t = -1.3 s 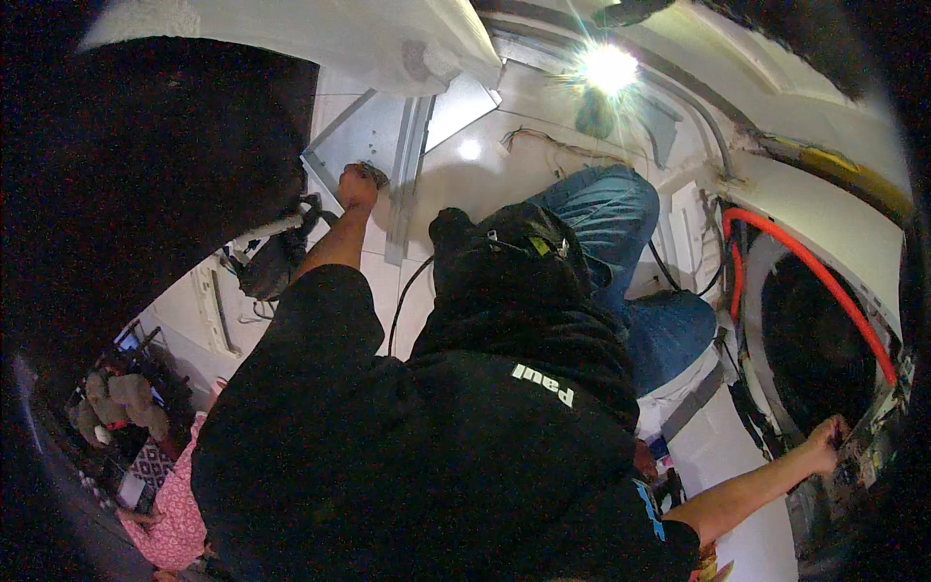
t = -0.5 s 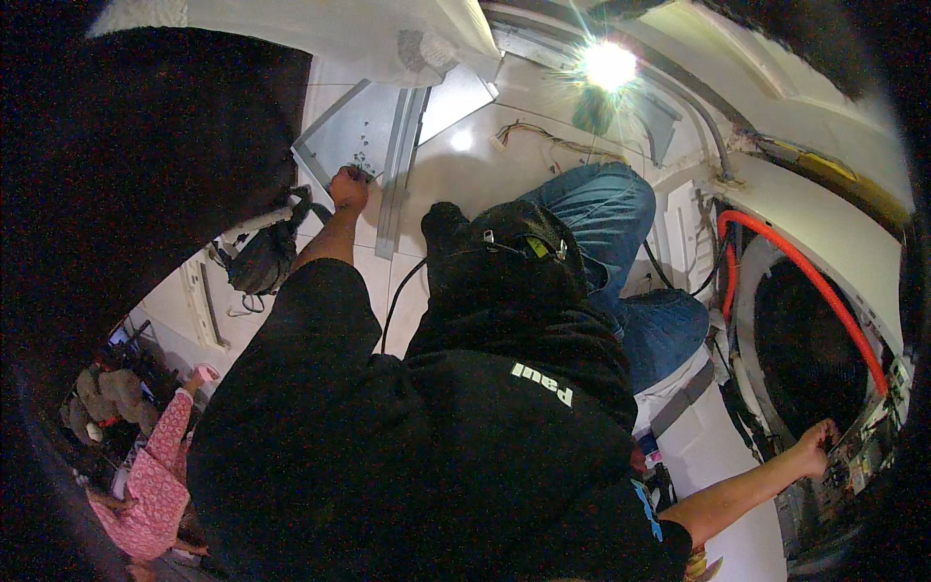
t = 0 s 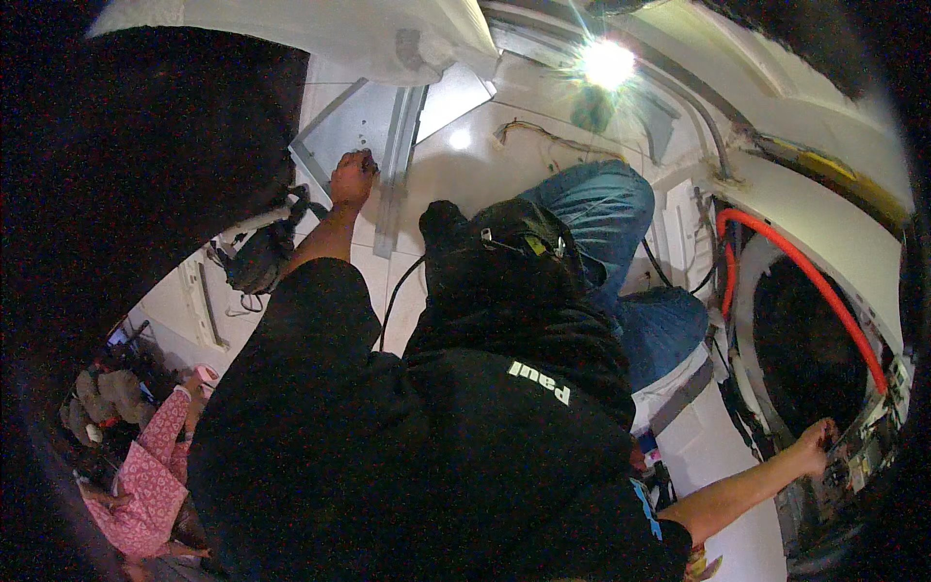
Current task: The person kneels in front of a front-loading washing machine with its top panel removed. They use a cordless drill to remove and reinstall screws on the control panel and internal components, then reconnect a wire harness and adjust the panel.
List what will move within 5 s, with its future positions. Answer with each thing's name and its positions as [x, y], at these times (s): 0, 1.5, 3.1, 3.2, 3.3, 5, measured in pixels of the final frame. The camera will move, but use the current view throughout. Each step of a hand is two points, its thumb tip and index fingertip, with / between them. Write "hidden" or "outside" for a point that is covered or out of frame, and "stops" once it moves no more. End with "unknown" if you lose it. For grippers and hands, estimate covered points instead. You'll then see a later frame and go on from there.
metal control box with circuit board: [864, 448] [862, 448] [844, 457] [844, 461] [845, 454] [861, 446]
left hand: [369, 166]/[365, 155] [356, 134]/[352, 135] [832, 500]/[819, 519] [831, 503]/[821, 521] [839, 494]/[827, 512] unknown
right hand: [838, 466]/[843, 447] [842, 455]/[843, 444] [832, 432]/[844, 408] [830, 432]/[844, 410] [832, 424]/[844, 400] [538, 341]/[558, 346]

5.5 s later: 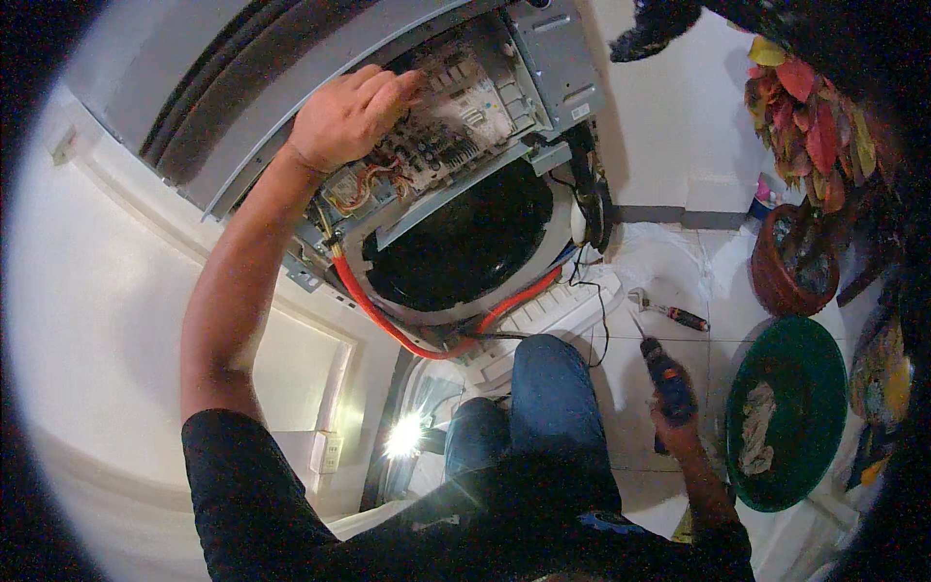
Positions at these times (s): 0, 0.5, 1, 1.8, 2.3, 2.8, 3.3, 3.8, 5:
blue and orange cordless drill: [669, 384] [664, 282] [638, 265] [630, 262] [656, 271] [655, 179] [649, 169] [651, 170] [685, 268]
metal control box with circuit board: [429, 143] [427, 139] [418, 138] [414, 139] [408, 145] [403, 145] [400, 145] [398, 148] [398, 159]
small screw: hidden hidden [413, 104] [410, 105] [428, 62] [429, 28] [425, 28] [424, 33] [430, 100]
left hand: [403, 104]/[413, 82] [408, 110]/[401, 93] [408, 112]/[400, 94] [410, 118]/[401, 96] [414, 117]/[401, 87] [422, 114]/[398, 106] [419, 108]/[400, 97] [421, 108]/[403, 97] [405, 113]/[434, 78]
right hand: [654, 407]/[665, 382] [636, 317]/[608, 311] [605, 294]/[573, 280] [601, 292]/[569, 277] [602, 286]/[584, 266] [601, 200]/[595, 193] [601, 199]/[593, 193] [603, 194]/[595, 184] [638, 289]/[640, 233]

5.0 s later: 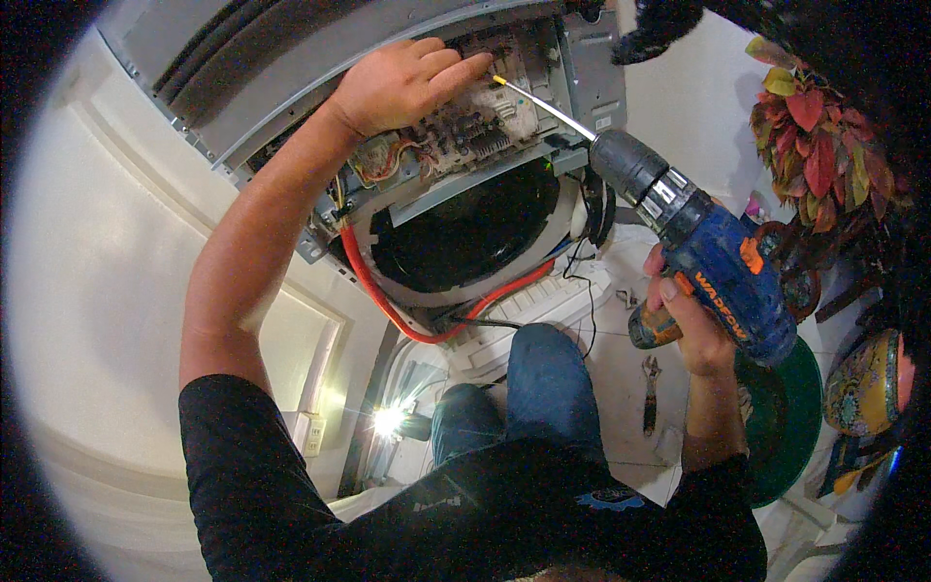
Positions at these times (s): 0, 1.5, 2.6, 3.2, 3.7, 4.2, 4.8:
blue and orange cordless drill: [710, 262] [689, 276] [654, 247] [642, 187] [643, 191] [652, 183] [630, 179]
metal control box with circuit board: [433, 131] [439, 128] [450, 133] [452, 129] [461, 129] [460, 150] [442, 130]
small screw: [490, 76] [484, 79] hidden [638, 21] [649, 36] [637, 23] hidden
left hand: [446, 86]/[483, 57] [455, 86]/[476, 63] [447, 84]/[478, 58] [447, 68]/[474, 19] [448, 43]/[454, 25] [430, 62]/[430, 52] [462, 16]/[463, 3]
right hand: [668, 276]/[672, 227] [646, 293]/[674, 217] [640, 243]/[624, 224] [624, 175]/[621, 166] [630, 175]/[629, 167] [630, 163]/[630, 154] [610, 161]/[608, 153]

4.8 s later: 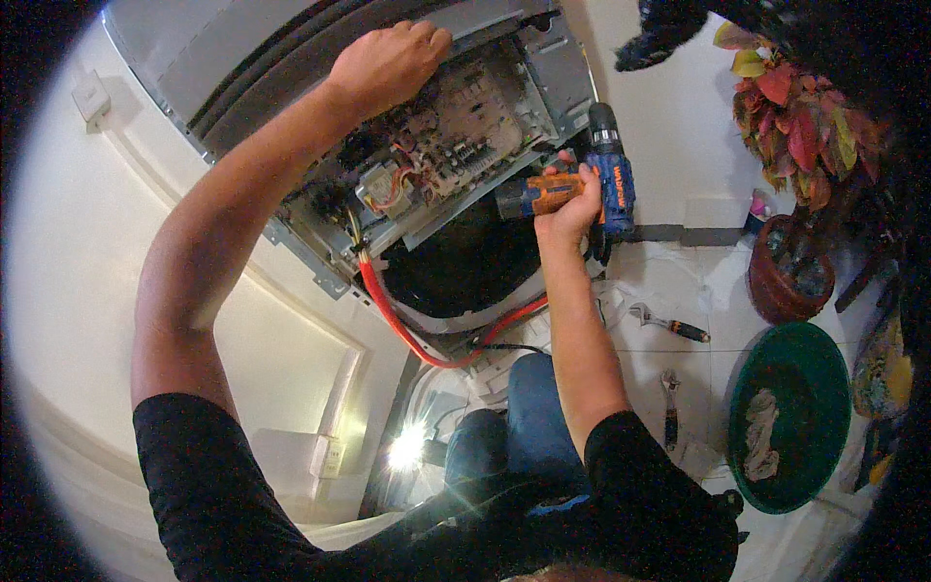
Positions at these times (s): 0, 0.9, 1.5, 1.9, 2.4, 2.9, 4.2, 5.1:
blue and orange cordless drill: [608, 183] [658, 213] [628, 162] [622, 133] [638, 115] [650, 393] hidden hidden
metal control box with circuit board: [428, 157] [427, 157] [422, 160] [423, 158] [422, 156] [417, 156] [424, 155] [407, 170]
left hand: [432, 57]/[432, 46] [421, 62]/[432, 46] [419, 60]/[432, 44] [425, 65]/[432, 40] [424, 57]/[438, 38] [428, 55]/[443, 37] [467, 44]/[460, 46] [285, 247]/[276, 239]
right hand: [586, 168]/[583, 162] [622, 218]/[613, 202] [588, 188]/[581, 172] [578, 164]/[579, 160] [583, 155]/[580, 133] [648, 391]/[654, 370] [435, 244]/[436, 236] [410, 231]/[413, 249]

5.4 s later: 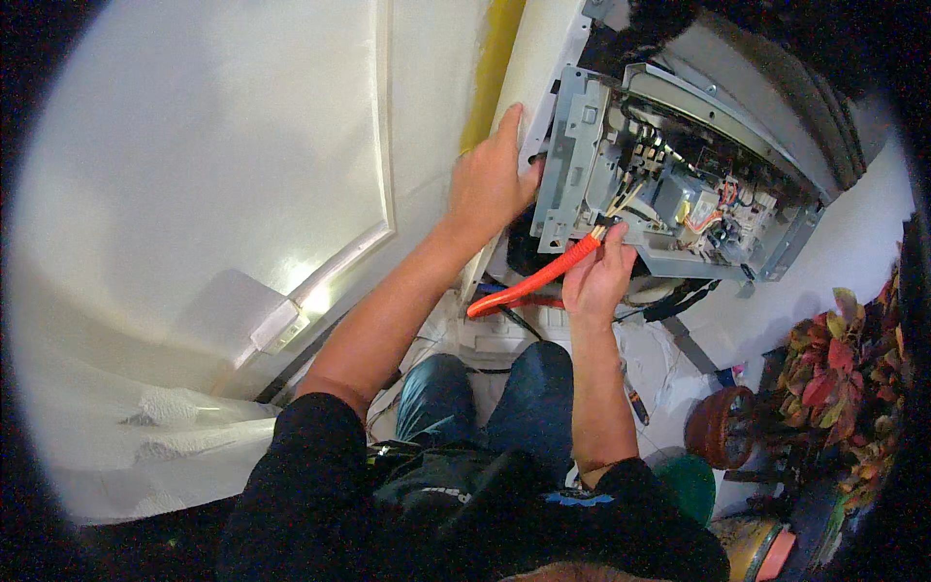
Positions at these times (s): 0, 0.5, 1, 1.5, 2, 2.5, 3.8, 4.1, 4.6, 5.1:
blue and orange cordless drill: hidden hidden hidden hidden hidden hidden [567, 517] [570, 522] [603, 485] [755, 452]
metal control box with circuit board: [678, 180] [675, 185] [664, 189] [674, 193] [673, 194] [658, 181] [519, 124] [519, 124] [519, 124] [659, 166]
left hand: [536, 163]/[511, 107] [532, 161]/[520, 102] [517, 183]/[505, 163] [548, 179]/[531, 208] [548, 177]/[528, 198] [558, 168]/[548, 164] [509, 397]/[506, 401] [512, 406]/[510, 406] [528, 403]/[526, 400] [663, 272]/[665, 243]
right hand: [628, 225]/[610, 231] [631, 227]/[612, 233] [621, 222]/[602, 228] [617, 225]/[601, 231] [611, 222]/[598, 226] [587, 279]/[585, 256] [540, 498]/[555, 480] [537, 504]/[546, 485] [587, 494]/[608, 474] [737, 439]/[742, 424]

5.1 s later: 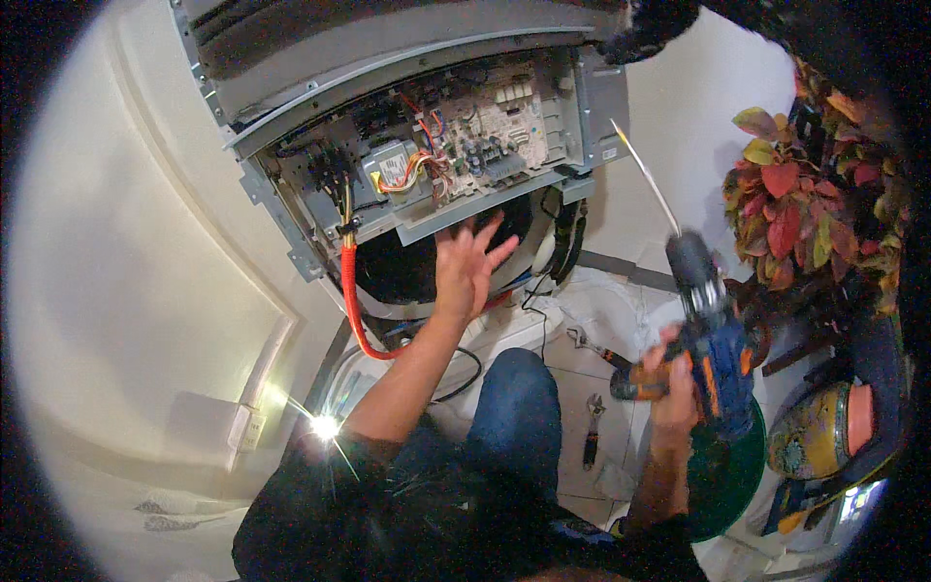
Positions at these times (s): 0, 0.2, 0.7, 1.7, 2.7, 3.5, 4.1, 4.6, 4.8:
blue and orange cordless drill: [713, 356] [731, 278] [707, 191] [721, 166] [730, 196] [707, 225] [700, 216] stops
metal control box with circuit board: [429, 148] [431, 142] [434, 142] [433, 142] [449, 142] [434, 139] stops
small screw: [611, 121] [547, 49] [519, 42] [513, 42] [513, 41] [528, 48] stops
left hand: [464, 239]/[467, 210] [464, 197]/[472, 178] [477, 197]/[470, 175] [479, 199]/[478, 184] [485, 199]/[489, 187] [462, 195]/[468, 181] [460, 191]/[469, 180] [458, 189]/[457, 169] [457, 190]/[456, 175]
right hand: [673, 355]/[675, 334] [687, 274]/[682, 246] [661, 192]/[642, 191] [676, 175]/[669, 165] [684, 204]/[670, 192] [663, 227]/[646, 217] [657, 215]/[640, 205] [657, 217]/[647, 199] [657, 217]/[648, 199]

